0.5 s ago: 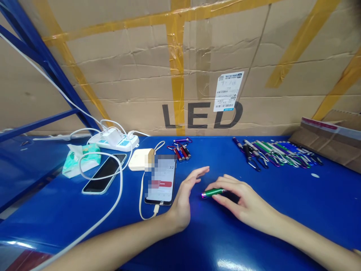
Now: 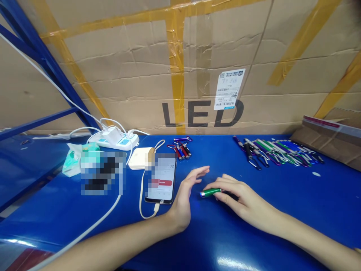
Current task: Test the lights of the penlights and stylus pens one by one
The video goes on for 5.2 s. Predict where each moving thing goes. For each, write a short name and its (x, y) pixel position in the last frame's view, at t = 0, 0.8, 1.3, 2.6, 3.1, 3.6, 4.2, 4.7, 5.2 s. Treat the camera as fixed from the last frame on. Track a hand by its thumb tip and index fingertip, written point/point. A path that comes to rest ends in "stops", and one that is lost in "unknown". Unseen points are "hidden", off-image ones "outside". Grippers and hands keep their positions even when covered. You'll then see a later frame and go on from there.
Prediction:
right hand: (211, 193)/(200, 192) (209, 196)/(198, 190) (211, 195)/(201, 194) (209, 200)/(199, 197) (209, 200)/(200, 196) (209, 197)/(198, 193) (209, 199)/(198, 195) (208, 201)/(201, 199) (210, 201)/(202, 207)

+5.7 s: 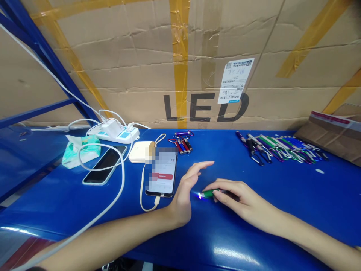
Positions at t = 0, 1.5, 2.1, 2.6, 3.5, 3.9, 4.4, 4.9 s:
green penlight: (212, 194) (213, 196) (215, 177) (249, 143) (246, 145) stops
purple penlight: (180, 134) (180, 134) (180, 134) (180, 134) (184, 135) (212, 153) (212, 170) (208, 177)
left hand: (195, 173)/(214, 163) (195, 173)/(214, 163) (193, 171)/(208, 160) (195, 170)/(211, 163) (200, 181)/(218, 205) (203, 181)/(220, 204) (201, 167)/(197, 157) unknown
right hand: (211, 192)/(200, 192) (211, 198)/(198, 195) (218, 177)/(212, 176) (241, 151)/(242, 147) (193, 136)/(195, 132) (222, 155)/(221, 155) (218, 169)/(219, 165) (215, 176)/(210, 171)

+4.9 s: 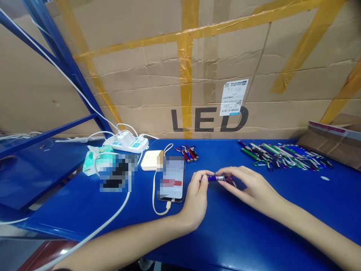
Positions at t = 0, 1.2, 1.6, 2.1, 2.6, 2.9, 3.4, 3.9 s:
purple penlight: (215, 178) (219, 180) (217, 189) (218, 190) (221, 186) (219, 187) (213, 186) (206, 185)
right hand: (222, 181)/(217, 176) (218, 183)/(213, 187) (218, 191)/(208, 190) (218, 193)/(209, 192) (218, 189)/(213, 191) (218, 189)/(211, 191) (215, 192)/(207, 187) (209, 194)/(206, 198)

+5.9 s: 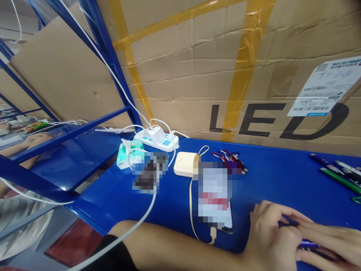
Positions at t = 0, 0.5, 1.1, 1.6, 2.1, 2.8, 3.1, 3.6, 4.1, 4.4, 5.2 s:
purple penlight: (307, 245) (308, 248) (306, 247) (299, 241) (301, 246) (316, 264) (321, 267) outside hidden hidden hidden
left hand: (292, 230)/(315, 223) (292, 232)/(316, 224) (288, 227)/(317, 227) (279, 218)/(310, 223) (278, 218)/(306, 220) (280, 219)/(306, 220) (281, 220)/(306, 223) (282, 215)/(308, 221) (285, 217)/(313, 228) (293, 222)/(322, 234) (288, 222)/(317, 234)

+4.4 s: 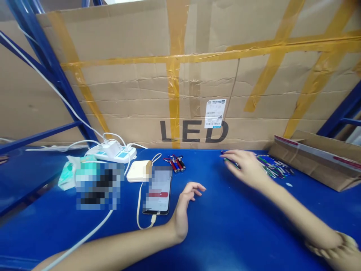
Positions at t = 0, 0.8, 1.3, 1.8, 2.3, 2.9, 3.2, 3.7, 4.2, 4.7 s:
black penlight: (182, 163) (182, 163) (180, 165) (189, 172) (196, 198) (198, 191) (202, 196) (203, 194) (199, 197) (197, 203)
left hand: (191, 190)/(205, 193) (189, 191)/(202, 194) (189, 191)/(202, 192) (184, 190)/(189, 186) (186, 183)/(190, 185) (183, 184)/(188, 183) (189, 183)/(201, 183) (193, 183)/(204, 185) (175, 184)/(190, 172) (179, 185)/(194, 174)
right hand: (230, 162)/(224, 158) (191, 169)/(191, 168) (185, 164)/(177, 162) (190, 172)/(188, 173) (196, 200)/(192, 197) (197, 196)/(188, 191) (199, 200)/(189, 189) (200, 198)/(190, 191) (200, 199)/(193, 203) (198, 205)/(194, 210)

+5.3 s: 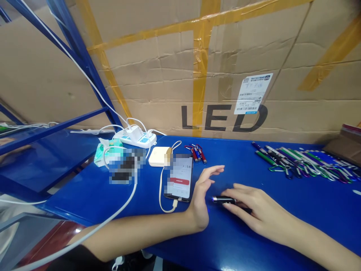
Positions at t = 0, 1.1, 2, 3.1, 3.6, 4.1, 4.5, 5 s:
left hand: (207, 179)/(224, 168) (212, 184)/(229, 172) (207, 181)/(227, 173) (206, 178)/(223, 172) (204, 175)/(224, 172) (206, 177)/(226, 174) stops
right hand: (224, 202)/(216, 203) (221, 199)/(211, 195) (218, 198)/(209, 197) (220, 198)/(212, 198) (225, 200)/(214, 198) (227, 200)/(217, 200) (227, 201)/(216, 200) (226, 204)/(217, 203)

